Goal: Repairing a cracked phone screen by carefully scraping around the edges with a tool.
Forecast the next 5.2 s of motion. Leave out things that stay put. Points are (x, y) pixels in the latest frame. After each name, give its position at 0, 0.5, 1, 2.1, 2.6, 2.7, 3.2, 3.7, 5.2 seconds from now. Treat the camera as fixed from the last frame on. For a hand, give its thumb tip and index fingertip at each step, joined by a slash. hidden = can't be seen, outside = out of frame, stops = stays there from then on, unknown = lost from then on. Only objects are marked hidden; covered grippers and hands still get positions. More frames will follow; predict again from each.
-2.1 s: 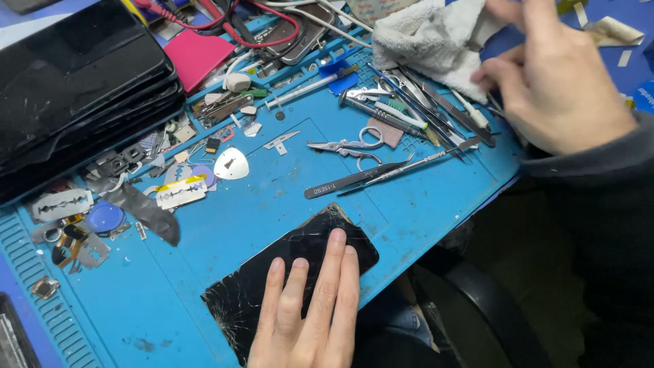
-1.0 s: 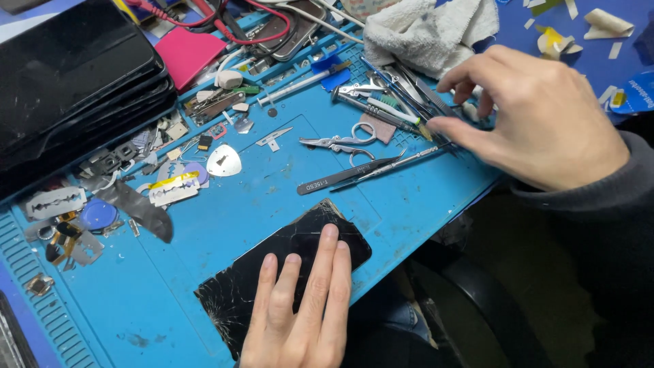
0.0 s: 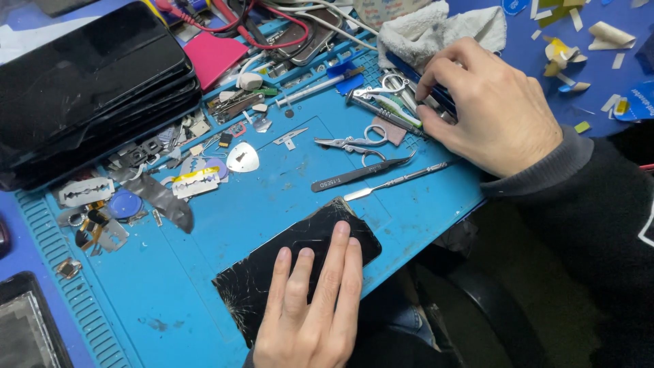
metal scalpel: hidden hidden hidden (456, 119) (462, 119) (463, 119) (470, 119) hidden (383, 206)
dark blue tweezers: (411, 74) (407, 65) (406, 85) (383, 117) (383, 117) (383, 117) (383, 117) (383, 117) hidden
green and white toothbrush: (396, 107) (397, 112) (405, 120) (397, 129) (397, 129) (397, 129) (397, 129) (397, 129) hidden
left hand: (347, 281)/(354, 245) (348, 280)/(354, 247) (350, 274)/(353, 251) (335, 277)/(333, 264) (338, 279)/(335, 262) (337, 276)/(336, 259) (344, 274)/(345, 261) (343, 279)/(348, 268) (334, 265)/(329, 250)
right hand: (434, 107)/(434, 92) (438, 107)/(430, 97) (442, 137)/(446, 132) (468, 121)/(478, 112) unknown

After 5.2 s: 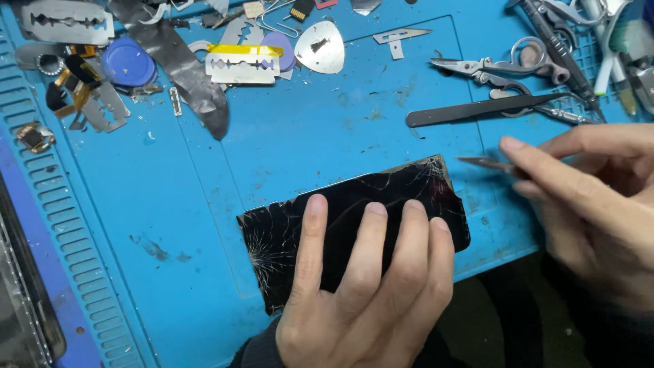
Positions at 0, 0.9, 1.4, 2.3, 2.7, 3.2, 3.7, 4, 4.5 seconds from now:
metal scalpel: (506, 168) (496, 179) (498, 176) (498, 174) (487, 181) stops
right hand: (516, 175)/(498, 150) (545, 244)/(504, 180) (541, 238)/(507, 174) (546, 229)/(510, 171) (532, 233)/(495, 181) (529, 220)/(493, 181) (528, 225)/(492, 178) (520, 244)/(484, 179) (526, 226)/(494, 173)

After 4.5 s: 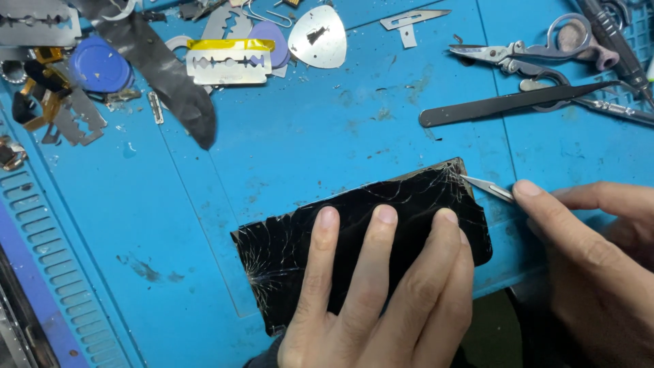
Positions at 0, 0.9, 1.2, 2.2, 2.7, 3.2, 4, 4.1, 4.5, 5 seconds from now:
metal scalpel: (508, 194) (461, 228) (462, 189) (473, 192) (509, 217) (503, 202) (502, 200) (501, 201) (502, 201) (508, 194)
left hand: (450, 271)/(457, 244) (449, 264)/(447, 258) (446, 243)/(439, 230) (448, 259)/(446, 240) (454, 304)/(476, 292) (439, 279)/(449, 273) (439, 271)/(451, 267) (439, 267)/(450, 269) (442, 270)/(450, 268) (445, 270)/(452, 270)
right hand: (551, 246)/(519, 192) (488, 230)/(477, 191) (507, 186)/(517, 180) (492, 194)/(515, 189) (573, 272)/(538, 230) (559, 255)/(525, 205) (552, 243)/(518, 203) (554, 247)/(518, 201) (542, 238)/(521, 202) (543, 217)/(530, 198)

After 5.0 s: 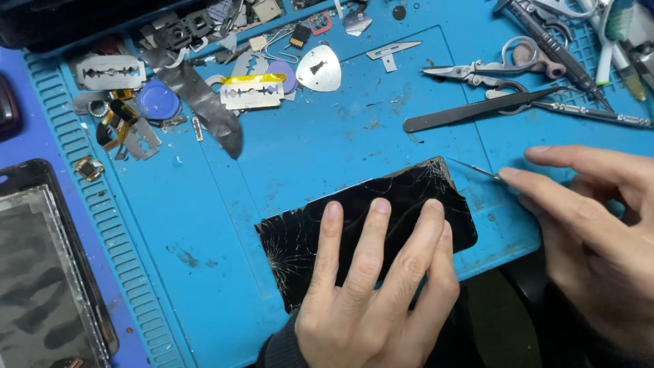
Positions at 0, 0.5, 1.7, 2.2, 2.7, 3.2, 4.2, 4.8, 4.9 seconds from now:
metal scalpel: (494, 176) (516, 184) (505, 164) (510, 169) (505, 167) (531, 190) (505, 204) stops
left hand: (437, 240)/(440, 237) (430, 243)/(428, 238) (422, 232)/(420, 227) (424, 228)/(419, 228) (424, 230)/(421, 230) (425, 235)/(429, 230) (432, 229)/(435, 226) stops
right hand: (528, 195)/(511, 177) (558, 202)/(540, 181) (521, 202)/(518, 161) (553, 203)/(522, 165) (542, 228)/(507, 169) (559, 230)/(557, 199) (534, 240)/(537, 205) (536, 240)/(546, 204) (536, 238)/(544, 204)

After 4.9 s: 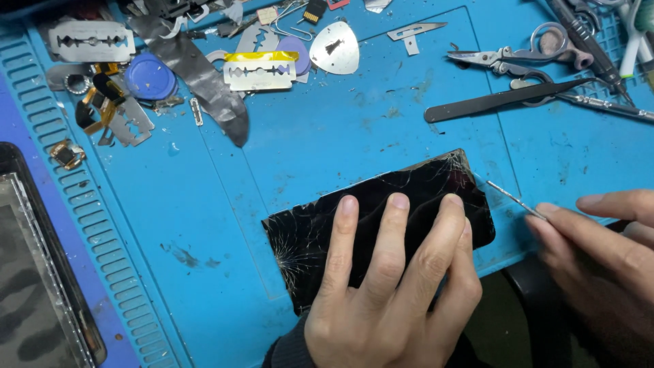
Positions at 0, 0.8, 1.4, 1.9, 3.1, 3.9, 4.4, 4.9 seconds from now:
metal scalpel: (522, 204) (523, 204) (524, 198) (516, 196) (516, 190) (523, 175) (474, 168) (492, 168)
left hand: (452, 232)/(458, 231) (451, 233)/(456, 234) (452, 232)/(458, 232) (451, 230)/(459, 230) (455, 233)/(460, 237) (465, 248)/(467, 257) unknown
right hand: (548, 237)/(559, 202) (549, 240)/(558, 202) (546, 231)/(559, 196) (546, 248)/(556, 198) (542, 217)/(535, 187) (540, 208)/(542, 169) (502, 153)/(506, 167) (511, 171)/(516, 184)

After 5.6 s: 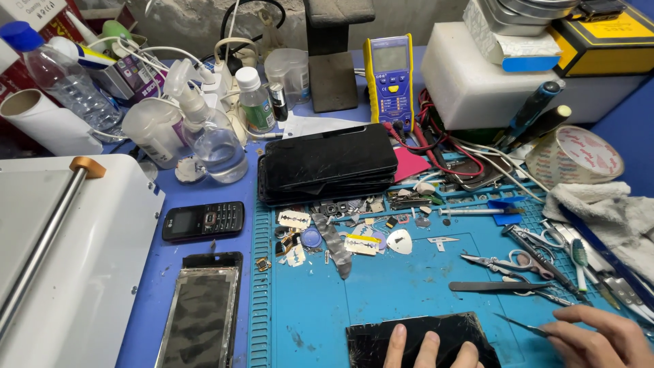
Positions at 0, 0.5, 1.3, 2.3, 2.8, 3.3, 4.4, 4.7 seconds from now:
metal scalpel: (532, 329) (509, 317) (539, 346) (545, 340) (530, 335) (530, 340) (541, 339) (540, 338)
left hand: (476, 355)/(470, 336) (468, 355)/(473, 346) outside/(467, 352) (459, 365)/(464, 344) (453, 366)/(460, 345) (459, 361)/(457, 353) (461, 361)/(455, 358) (457, 358)/(455, 353)
right hand: (550, 343)/(550, 327) (564, 365)/(521, 322) outside/(541, 333) (562, 341)/(570, 338) outside/(542, 342) outside/(561, 316) outside/(543, 332) outside/(559, 348)

